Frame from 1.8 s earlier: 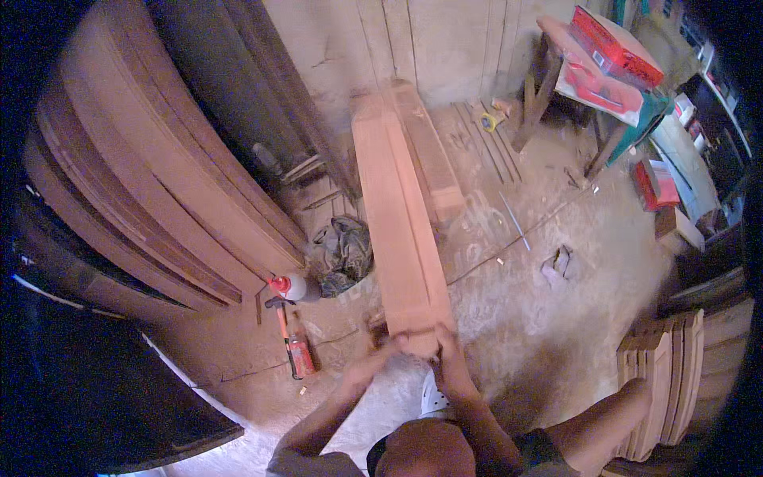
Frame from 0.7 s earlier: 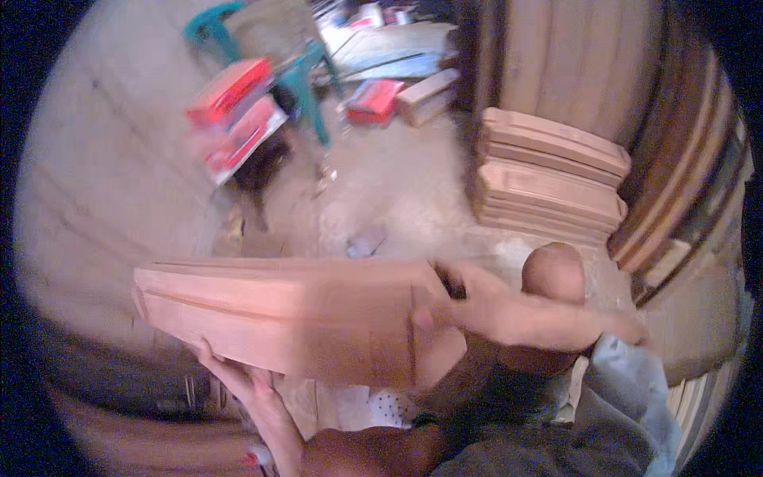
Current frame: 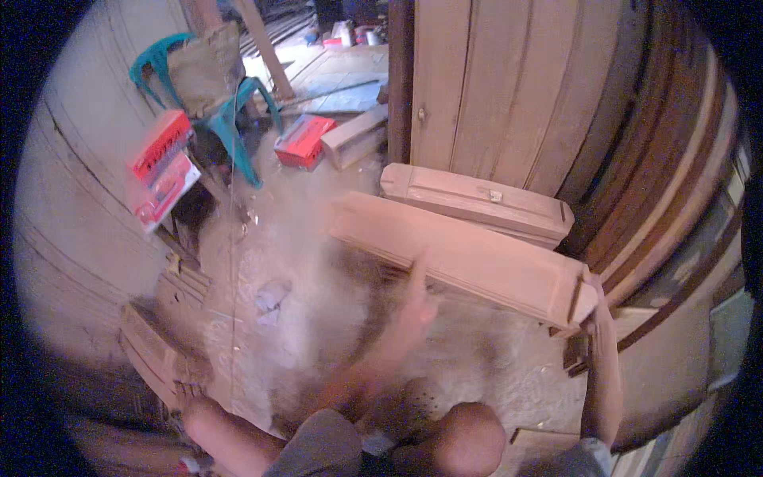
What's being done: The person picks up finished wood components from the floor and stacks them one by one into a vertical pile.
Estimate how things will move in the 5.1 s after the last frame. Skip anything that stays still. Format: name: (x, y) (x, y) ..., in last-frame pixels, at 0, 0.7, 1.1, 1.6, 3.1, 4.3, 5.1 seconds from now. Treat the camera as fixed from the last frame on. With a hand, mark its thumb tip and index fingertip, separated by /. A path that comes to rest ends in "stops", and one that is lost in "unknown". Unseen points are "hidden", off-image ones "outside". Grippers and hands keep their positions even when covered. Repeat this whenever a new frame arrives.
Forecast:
smooth pale wooden panel: (459, 254) (472, 245) (463, 242) (466, 241) (477, 239) stops
right hand: (583, 269)/(567, 269) (595, 256)/(577, 254) (595, 252)/(571, 245) (569, 265)/(576, 263) (584, 268)/(573, 255) stops

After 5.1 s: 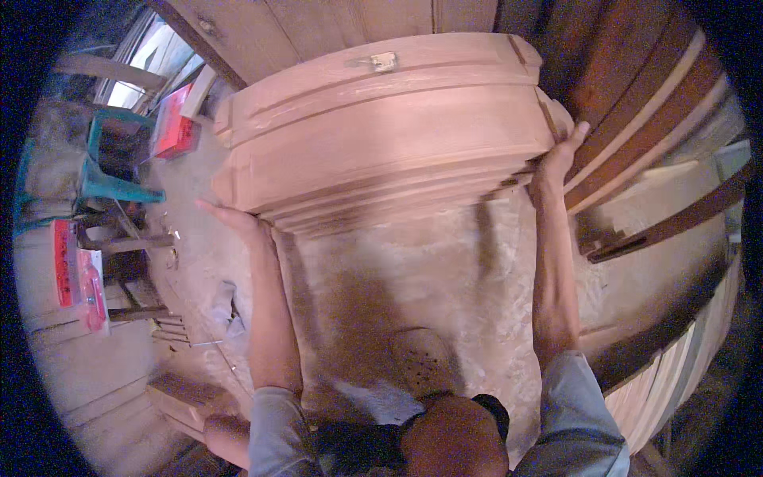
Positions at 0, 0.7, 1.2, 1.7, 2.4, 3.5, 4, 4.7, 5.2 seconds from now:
wooden panel with knot marks: (200, 394) (200, 394) (200, 394) (200, 394) (200, 394) (189, 370) (186, 375) (189, 370) (182, 365)
left hand: (205, 201)/(230, 170) (204, 200)/(226, 176) (193, 257)/(207, 234) (246, 219)/(253, 209) (243, 271)/(245, 261) (283, 453)/(288, 440) (274, 444)/(279, 430) (285, 449)/(289, 434) (284, 446)/(290, 428)
right hand: (584, 123)/(554, 105) (575, 121)/(548, 109) (562, 131)/(554, 124) (560, 147)/(547, 131) (455, 253)/(465, 228) (193, 406)/(205, 402) (199, 398)/(205, 395) (209, 395)/(215, 395) (204, 397)/(209, 390)

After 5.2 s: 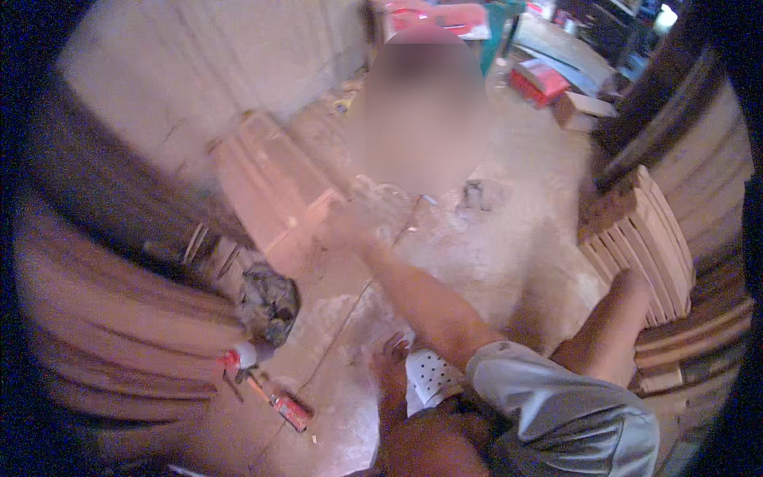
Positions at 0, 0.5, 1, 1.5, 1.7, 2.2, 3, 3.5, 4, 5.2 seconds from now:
wooden panel with knot marks: (292, 161) (291, 163) (318, 190) (360, 255) (379, 271) (472, 250) (684, 220) (673, 213) (670, 209) (681, 214)
left hand: (376, 349)/(392, 337) (361, 350)/(391, 336) (378, 348)/(399, 337) (323, 268)/(345, 259) (330, 256)/(347, 249) (426, 207)/(442, 203) (681, 210)/(662, 199) (683, 209)/(665, 205) (672, 206)/(652, 224) (641, 139)/(633, 150)
right hand: (325, 210)/(328, 212) (337, 198)/(337, 201) (374, 240)/(368, 247) (429, 329)/(426, 319) (449, 343)/(447, 331) (553, 346)/(561, 318) (716, 273)/(710, 268) (706, 265)/(702, 259) (708, 258)/(699, 251) (712, 271)/(700, 265)

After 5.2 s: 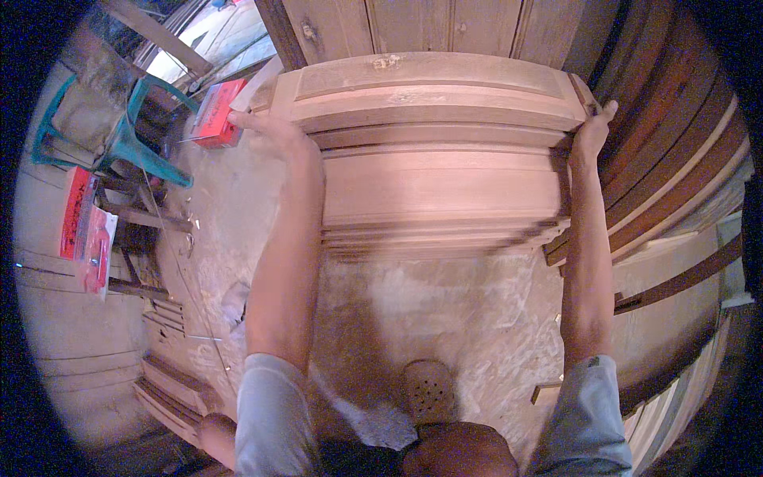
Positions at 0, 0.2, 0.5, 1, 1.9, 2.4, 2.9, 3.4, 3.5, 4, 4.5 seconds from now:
wooden panel with scuffed edge: (167, 408) (167, 408) (167, 408) (167, 408) (167, 408) (167, 408) (169, 404) (174, 417) (172, 405) (206, 427) (228, 439)
left hand: (235, 114)/(273, 113) (235, 110)/(269, 113) (239, 105)/(265, 111) (247, 88)/(261, 97) (205, 381)/(195, 360) (207, 455)/(209, 452) (199, 441)/(207, 438) (202, 434)/(212, 432) (203, 429)/(212, 430) (261, 455)/(260, 452) (209, 453)/(215, 439)
right hand: (614, 98)/(584, 97) (620, 101)/(581, 88) (616, 106)/(590, 105) (605, 108)/(592, 109) (422, 285)/(432, 254) (219, 396)/(200, 377) (199, 425)/(207, 416) (194, 425)/(207, 426) (197, 420)/(207, 418) (254, 443)/(260, 440) (293, 450)/(299, 448)

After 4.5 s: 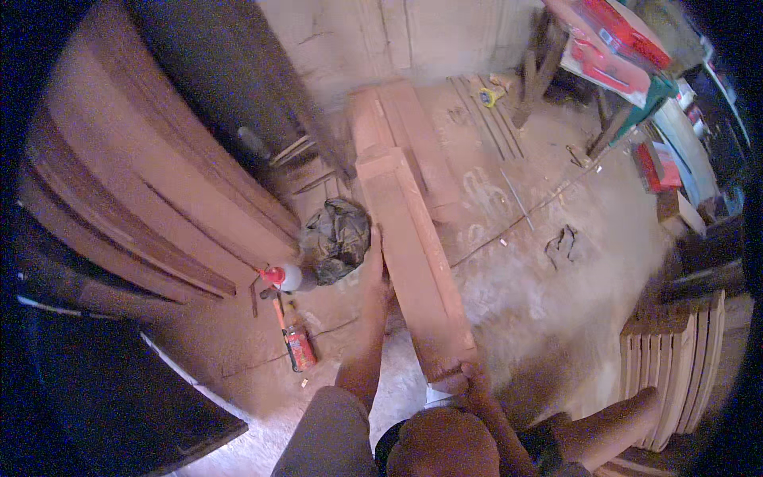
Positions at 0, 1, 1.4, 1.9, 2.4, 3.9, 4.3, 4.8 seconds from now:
wooden panel with scuffed edge: (416, 268) (700, 346) (690, 379) (686, 380) (687, 380) (689, 370) stops
left hand: (378, 243)/(382, 235) (721, 282)/(706, 233) (698, 363)/(694, 333) (674, 384)/(687, 350) (696, 382)/(689, 358) (701, 291)/(694, 277) (704, 288)/(696, 288) (709, 305)/(706, 297)

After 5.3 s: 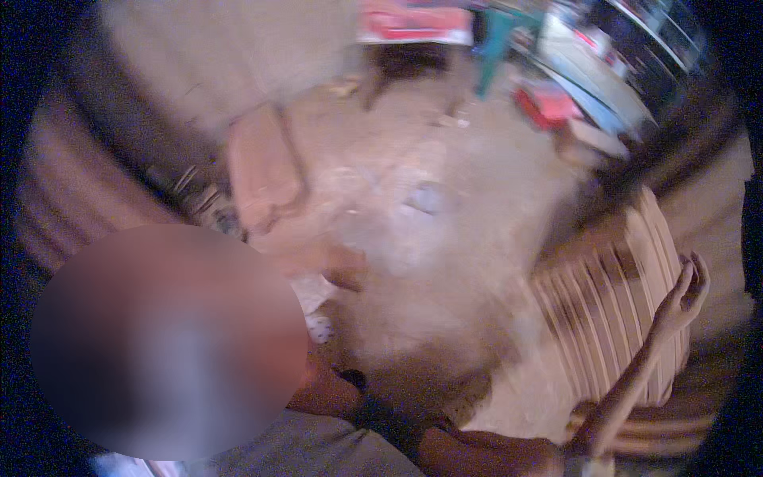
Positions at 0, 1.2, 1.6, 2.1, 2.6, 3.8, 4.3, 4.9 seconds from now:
dusty brown wooden panel: (286, 149) (270, 159) (272, 154) (267, 155) (266, 157) (255, 160) (265, 161) (274, 167)
left hand: (361, 292)/(364, 272) (337, 324)/(337, 312) (337, 323)/(335, 308) (339, 328)/(335, 310) (317, 265)/(301, 252) (301, 227)/(293, 220) (339, 232)/(341, 224) (295, 265)/(304, 274)
right hand: (691, 266)/(696, 254) (310, 192)/(314, 198) (307, 183)/(313, 190) (298, 196)/(306, 195) (304, 192)/(310, 193) (283, 213)/(283, 195) (296, 217)/(294, 202) (313, 208)/(315, 213)

